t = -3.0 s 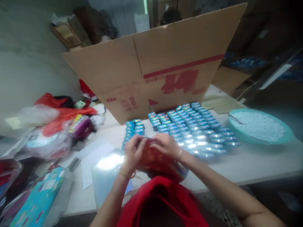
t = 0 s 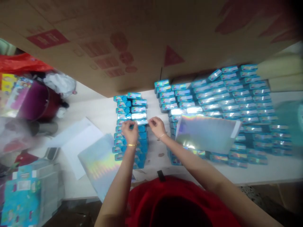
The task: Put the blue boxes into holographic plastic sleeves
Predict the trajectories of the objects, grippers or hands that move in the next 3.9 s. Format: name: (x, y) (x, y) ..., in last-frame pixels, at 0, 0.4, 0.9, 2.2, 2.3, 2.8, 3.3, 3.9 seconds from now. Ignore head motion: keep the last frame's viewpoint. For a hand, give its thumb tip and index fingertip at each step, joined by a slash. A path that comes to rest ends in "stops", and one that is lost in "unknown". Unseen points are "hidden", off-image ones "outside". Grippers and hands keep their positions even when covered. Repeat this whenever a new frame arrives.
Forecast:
holographic sticker sheet: (207, 134) (207, 134) (207, 134) (182, 144) (185, 142) (189, 138) stops
holographic sticker strip: hidden hidden hidden hidden (188, 139) (144, 131) (142, 130) (142, 129)
left hand: (136, 123)/(135, 125) (137, 123)/(134, 122) (159, 117)/(159, 110) (197, 136)/(196, 136) (194, 138)/(192, 138) (140, 130)/(136, 132) (137, 129)/(135, 132) (137, 129)/(135, 130)
right hand: (149, 122)/(150, 125) (148, 122)/(148, 121) (164, 127)/(159, 122) (200, 121)/(200, 126) (203, 120)/(202, 123) (150, 129)/(152, 133) (147, 129)/(149, 132) (148, 128)/(148, 130)

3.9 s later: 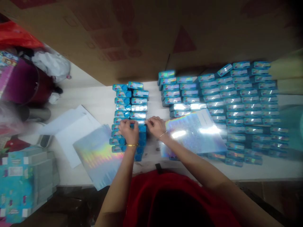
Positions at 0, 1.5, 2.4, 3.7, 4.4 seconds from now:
holographic sticker sheet: (192, 134) (165, 152) (179, 167) (190, 143) (190, 143)
left hand: (136, 122)/(134, 123) (166, 136)/(168, 133) (191, 174)/(193, 170) (135, 132)/(135, 132) (135, 139)/(138, 131)
right hand: (147, 122)/(147, 124) (213, 144)/(221, 119) (203, 160)/(197, 158) (149, 129)/(148, 131) (145, 141)/(139, 133)

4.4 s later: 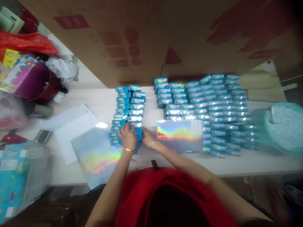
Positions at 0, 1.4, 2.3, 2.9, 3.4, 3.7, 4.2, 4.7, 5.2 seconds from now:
holographic sticker strip: hidden (177, 142) (139, 135) (137, 131) stops
holographic sticker strip: hidden hidden hidden hidden hidden hidden hidden (165, 141) (140, 143)
left hand: (133, 132)/(135, 126) (176, 142)/(172, 142) (134, 135)/(132, 137) (134, 132)/(133, 132) (134, 138)/(136, 131) (166, 119)/(169, 114) (185, 123)/(185, 125) (165, 147)/(160, 148) (135, 144)/(133, 146)
right hand: (141, 135)/(136, 129) (193, 127)/(195, 118) (144, 134)/(146, 138) (144, 131)/(144, 133) (141, 139)/(137, 137) (180, 127)/(177, 117) (188, 129)/(188, 117) (184, 135)/(174, 132) (145, 145)/(148, 151)

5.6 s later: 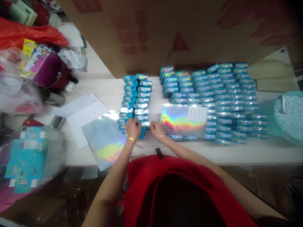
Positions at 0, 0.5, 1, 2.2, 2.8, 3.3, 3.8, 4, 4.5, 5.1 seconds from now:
holographic sticker strip: (144, 124) (142, 124) (141, 116) (142, 121) (142, 121) (142, 121) hidden hidden hidden hidden
holographic sticker strip: hidden hidden hidden (158, 131) (143, 131) (141, 130) (141, 129) hidden hidden hidden
left hand: (140, 123)/(140, 125) (139, 126)/(139, 121) (148, 116)/(150, 112) (155, 130)/(151, 131) (137, 130)/(136, 132) (136, 132)/(133, 129) (139, 129)/(141, 124) (164, 111)/(166, 108) (181, 106)/(180, 107) (165, 130)/(161, 130)
right hand: (150, 124)/(151, 129) (151, 128)/(150, 120) (161, 121)/(157, 117) (170, 132)/(167, 136) (148, 131)/(151, 134) (149, 132)/(147, 129) unknown

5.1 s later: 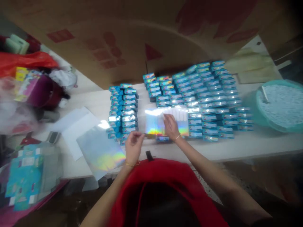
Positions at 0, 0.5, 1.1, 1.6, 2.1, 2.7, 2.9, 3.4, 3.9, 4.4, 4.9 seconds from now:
holographic sticker sheet: (166, 122) (165, 125) (165, 125) (165, 125) (165, 125) (165, 125) (165, 125) (165, 125) (165, 125) (167, 127) (152, 122)
row of blue boxes: (130, 113) (130, 113) (130, 113) (130, 113) (130, 113) (129, 113) (129, 114) (138, 111) (141, 106) (141, 101) (141, 101)
holographic sticker strip: (150, 136) (132, 150) (129, 145) (129, 143) (127, 144) hidden hidden hidden hidden hidden hidden
left hand: (144, 135)/(142, 136) (126, 149)/(124, 150) (124, 145)/(123, 147) (124, 144)/(122, 144) (126, 151)/(126, 142) (135, 141)/(134, 127) (133, 142)/(134, 126) (141, 135)/(143, 118) (149, 128)/(151, 113) (156, 115)/(156, 117) (139, 114)/(139, 110)
right hand: (164, 121)/(162, 116) (137, 143)/(138, 149) (133, 143)/(137, 146) (135, 142)/(136, 143) unknown

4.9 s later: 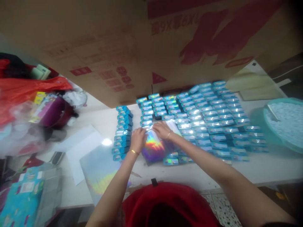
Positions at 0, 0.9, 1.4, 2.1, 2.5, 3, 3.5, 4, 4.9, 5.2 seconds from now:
holographic sticker sheet: (160, 143) (157, 133) stops
holographic sticker strip: hidden (133, 121) (124, 107) (124, 109) (125, 110) (123, 109) stops
holographic sticker strip: hidden hidden hidden hidden hidden hidden hidden hidden (130, 122) (124, 115)
left hand: (147, 134)/(147, 130) (127, 119)/(125, 122) (118, 107)/(117, 108) (120, 109)/(118, 109) (121, 109)/(118, 109) (121, 109)/(119, 109) (122, 108)/(116, 107) (143, 127)/(144, 125) (124, 123)/(122, 125) (119, 116)/(118, 118)
right hand: (153, 129)/(154, 131) (139, 117)/(139, 121) (127, 105)/(129, 108) (128, 107)/(129, 110) (129, 106)/(131, 110) (127, 103)/(129, 111) (130, 102)/(133, 109) (148, 123)/(149, 125) (137, 120)/(137, 123) (128, 113)/(131, 117)

